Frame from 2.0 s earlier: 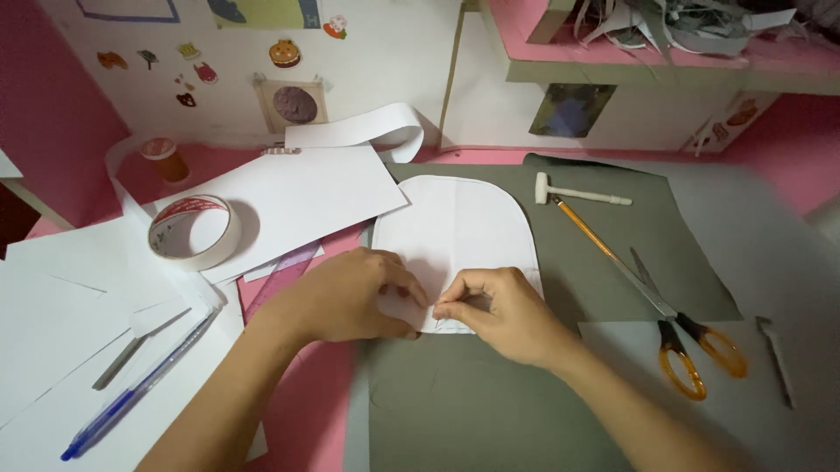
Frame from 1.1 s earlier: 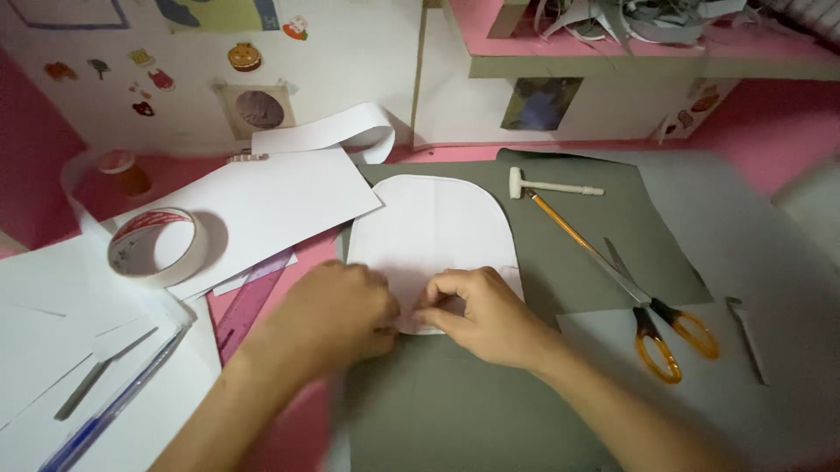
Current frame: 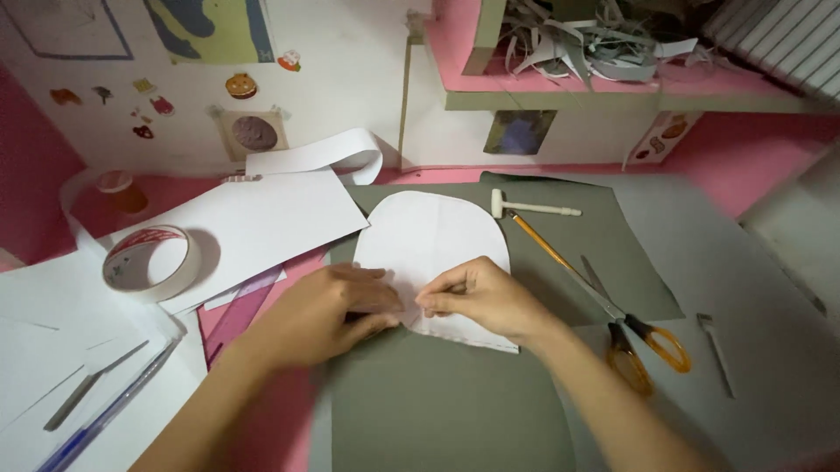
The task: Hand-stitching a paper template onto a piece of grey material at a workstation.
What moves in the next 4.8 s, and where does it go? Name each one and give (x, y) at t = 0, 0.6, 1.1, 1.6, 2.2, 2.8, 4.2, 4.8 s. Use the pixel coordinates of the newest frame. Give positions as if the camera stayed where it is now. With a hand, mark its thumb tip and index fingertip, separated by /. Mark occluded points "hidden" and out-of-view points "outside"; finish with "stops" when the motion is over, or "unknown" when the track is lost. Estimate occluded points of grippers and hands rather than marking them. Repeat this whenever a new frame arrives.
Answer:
sewing needle with thread: (420, 309) (421, 313) (416, 326) (448, 284) (483, 239) (438, 339) (509, 208) (613, 189)
left hand: (401, 325)/(405, 318) (416, 341)/(401, 314) (384, 266)/(371, 302) (374, 267)/(363, 205) (365, 266)/(364, 252) (405, 313)/(424, 318) (374, 257)/(373, 257) (376, 264)/(373, 264)
right hand: (422, 305)/(416, 302) (426, 309)/(419, 310) (437, 309)/(425, 310) (416, 328)/(414, 313) (483, 241)/(484, 236) (441, 322)/(457, 329) (514, 211)/(523, 217) (623, 191)/(622, 199)

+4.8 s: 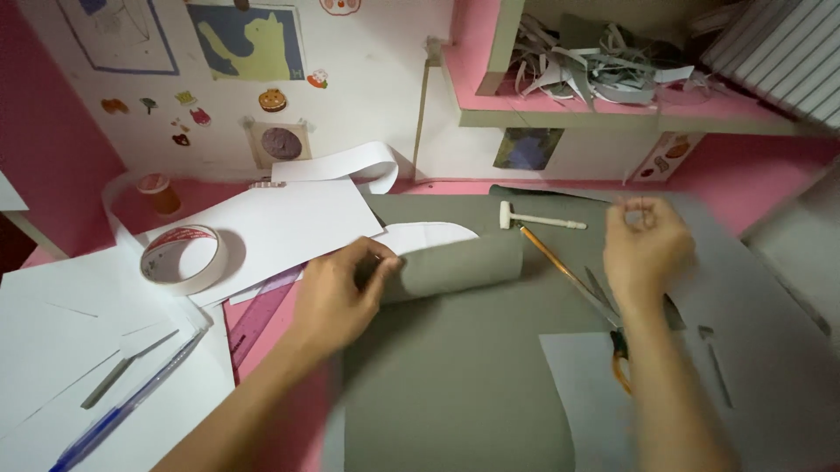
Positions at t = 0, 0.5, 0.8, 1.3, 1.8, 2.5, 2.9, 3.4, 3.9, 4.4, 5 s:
arched white paper template with grey backing: (442, 260) (445, 288) (444, 290) (437, 293) (436, 293) (434, 293) (436, 292) (438, 292) (436, 294) (444, 295) (451, 288)
sewing needle with thread: (617, 203) (561, 220) (466, 299) (443, 351) (440, 352) (438, 352) (435, 355) (437, 346) (427, 352) (425, 357) (435, 336)
left hand: (393, 265)/(390, 266) (425, 392)/(430, 365) (432, 366)/(436, 356) (423, 384)/(429, 329) (425, 385)/(424, 335) (424, 384)/(422, 335) (420, 383)/(421, 347) (427, 335)/(441, 335) (389, 351)/(377, 369) (391, 341)/(381, 358) (398, 345)/(400, 349)
right hand: (627, 206)/(626, 213) (563, 224)/(573, 214) (477, 299)/(456, 302) (443, 350)/(433, 351) (442, 349)/(432, 351) (442, 354)/(434, 353) (441, 356)/(433, 357) (451, 343)/(442, 356) (436, 357)/(424, 356) (432, 363)/(426, 359) (439, 330)/(431, 325)

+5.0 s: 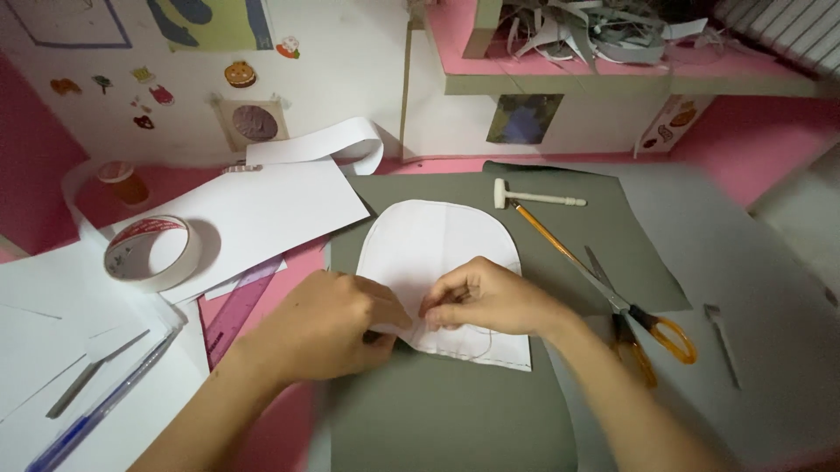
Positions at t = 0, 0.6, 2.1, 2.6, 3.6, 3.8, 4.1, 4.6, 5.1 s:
arched white paper template with grey backing: (440, 275) (444, 276) (430, 227) (433, 224) (430, 235) (429, 238) (427, 239) (412, 228) (402, 217)
sewing needle with thread: (424, 326) (425, 315) (414, 251) (415, 249) (415, 262) (414, 264) (412, 255) hidden hidden
left hand: (383, 340)/(386, 343) (390, 322)/(382, 330) (388, 259)/(390, 244) (391, 263)/(393, 246) (393, 274)/(400, 269) (404, 281)/(412, 272) (391, 267)/(403, 260) (373, 258)/(387, 264) (341, 230)/(357, 233)
right hand: (428, 321)/(419, 316) (432, 313)/(417, 312) (435, 261)/(432, 262) (435, 262)/(435, 263) (426, 278)/(431, 282) (428, 276)/(427, 278) (416, 275)/(412, 284) (493, 222)/(485, 209) (441, 314)/(457, 333)

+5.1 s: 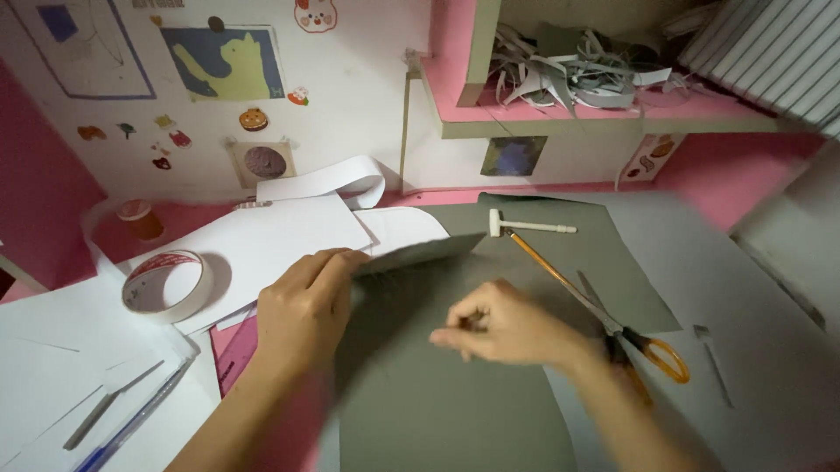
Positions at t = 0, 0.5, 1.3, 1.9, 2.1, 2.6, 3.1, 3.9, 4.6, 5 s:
arched white paper template with grey backing: (400, 248) (422, 265) (430, 290) (437, 302) (432, 300) stops
sewing needle with thread: hidden hidden (427, 338) (591, 219) (607, 220) (455, 318) (454, 321) (459, 289) (419, 336) (403, 359)
left hand: (344, 261)/(359, 263) (411, 312)/(423, 312) (407, 356)/(415, 352) (396, 381)/(408, 379) (402, 382)/(414, 360) (424, 350)/(421, 355) (413, 364)/(412, 371) (414, 374)/(416, 350) (394, 372)/(403, 361) (391, 375)/(395, 355)
right hand: (439, 339)/(455, 356) (447, 282)/(433, 299) (431, 347)/(423, 328) (595, 220)/(593, 218) (610, 221)/(612, 219) (450, 379)/(445, 309) (456, 388)/(451, 313) (467, 297)/(432, 270) (417, 342)/(402, 325) (405, 358)/(406, 352)

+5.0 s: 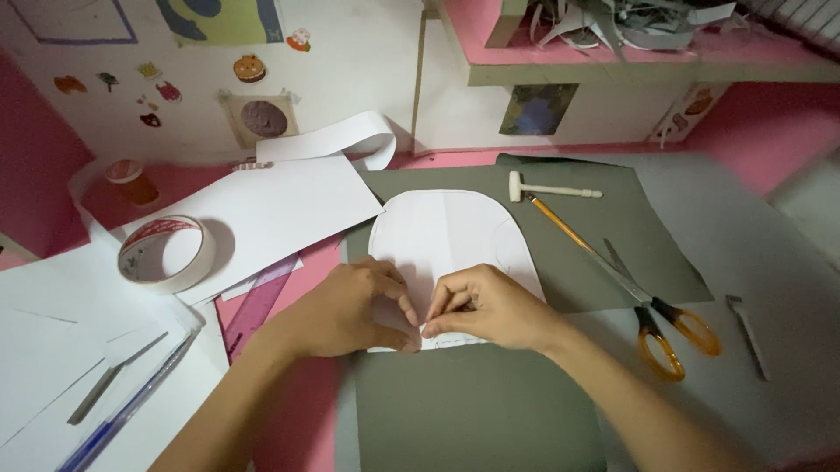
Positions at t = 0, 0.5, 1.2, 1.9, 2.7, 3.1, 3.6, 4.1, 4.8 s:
arched white paper template with grey backing: (451, 269) (450, 267) (451, 266) (449, 267) (454, 261) (461, 263) (459, 267) (459, 263) (436, 244)
sewing needle with thread: (424, 332) (426, 337) (431, 336) (430, 336) (430, 321) (433, 305) (433, 321) (437, 318) (472, 268)
left hand: (411, 348)/(415, 327) (411, 353)/(410, 340) (409, 349)/(405, 343) (402, 343)/(401, 337) (391, 310)/(419, 299) (396, 312)/(396, 307) (410, 300)/(402, 309) (430, 311)/(433, 305) (424, 258)/(425, 266)
right hand: (426, 330)/(427, 324) (424, 332)/(430, 332) (429, 340)/(432, 338) (426, 335)/(434, 336) (433, 325)/(445, 323) (433, 301)/(432, 308) (433, 316)/(435, 319) (437, 295)/(436, 300) (491, 230)/(490, 211)

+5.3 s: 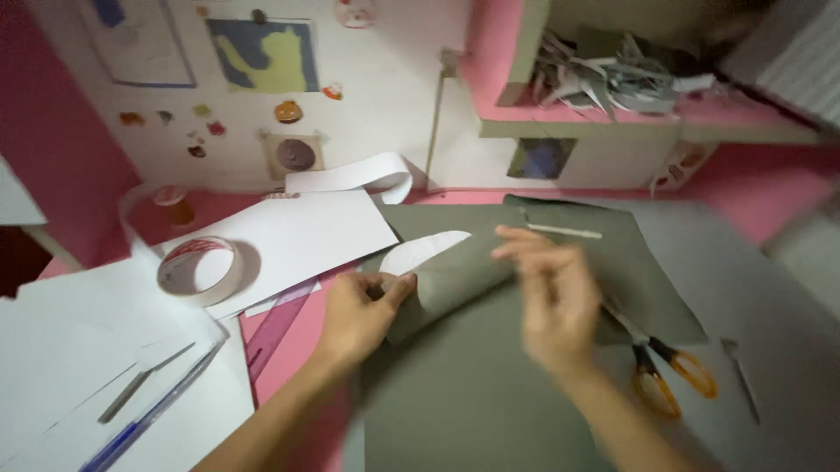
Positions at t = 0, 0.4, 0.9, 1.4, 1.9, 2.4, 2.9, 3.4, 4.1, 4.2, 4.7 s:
arched white paper template with grey backing: (444, 273) (450, 254) (455, 269) (447, 263) (448, 263) (458, 287) stops
sewing needle with thread: (508, 254) (664, 263) (445, 292) (642, 221) (455, 285) (560, 254) (465, 328) (463, 351) (462, 353) (462, 353) (460, 343)
left hand: (409, 279)/(379, 309) (397, 264)/(396, 268) (434, 296)/(438, 296) (418, 289)/(417, 287) (426, 296)/(429, 294) (451, 378)/(454, 357) (436, 390)/(444, 359) (431, 388)/(437, 364) (430, 384)/(439, 363) (433, 385)/(439, 362) (415, 354)/(426, 370)
right hand: (531, 262)/(524, 272) (715, 252)/(706, 267) (441, 298)/(450, 284) (643, 227)/(639, 217) (461, 287)/(457, 284) (557, 261)/(562, 237) (480, 323)/(459, 327) (467, 343)/(453, 341) (470, 343)/(452, 341) (470, 342)/(450, 338) (479, 341)/(454, 357)

